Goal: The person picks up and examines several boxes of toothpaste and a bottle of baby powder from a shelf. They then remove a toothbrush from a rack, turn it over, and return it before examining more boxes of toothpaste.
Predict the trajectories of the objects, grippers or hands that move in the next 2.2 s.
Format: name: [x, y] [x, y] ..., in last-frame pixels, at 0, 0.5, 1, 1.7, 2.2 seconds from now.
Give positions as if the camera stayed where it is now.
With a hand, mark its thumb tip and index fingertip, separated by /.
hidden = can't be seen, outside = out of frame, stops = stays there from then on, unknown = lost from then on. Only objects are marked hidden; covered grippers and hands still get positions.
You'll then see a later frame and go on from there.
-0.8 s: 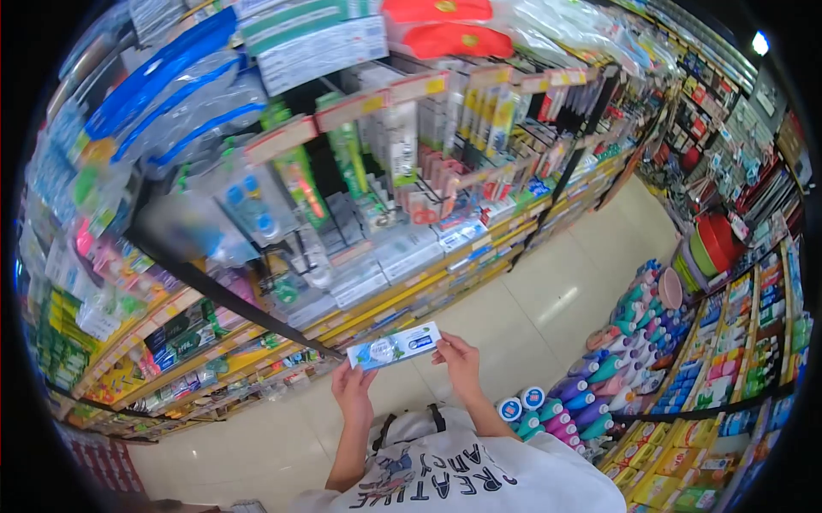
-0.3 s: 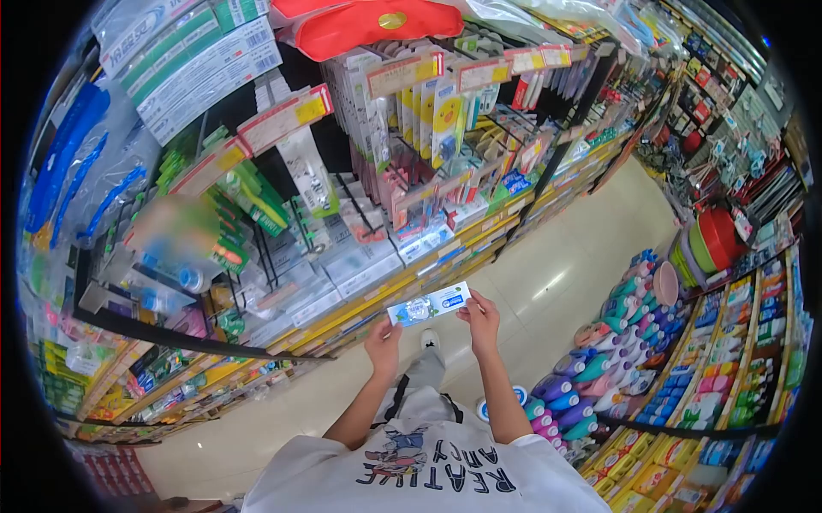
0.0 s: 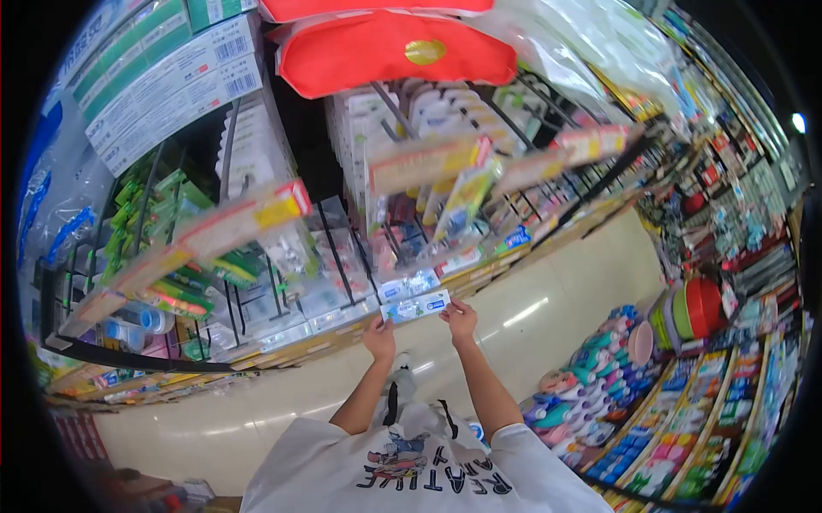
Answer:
white and blue toothpaste box: [416, 307] [413, 286] [419, 283] [415, 286] hidden
red and blue toothpaste box: hidden hidden hidden [398, 341] [307, 466]
left hand: [390, 318]/[383, 313] [384, 305]/[379, 299] [389, 285]/[380, 275] [388, 363]/[377, 356] [307, 487]/[286, 483]
right hand: [449, 302]/[449, 299] [445, 284]/[447, 280] [453, 310]/[450, 308] [427, 326]/[419, 324] [321, 440]/[322, 439]

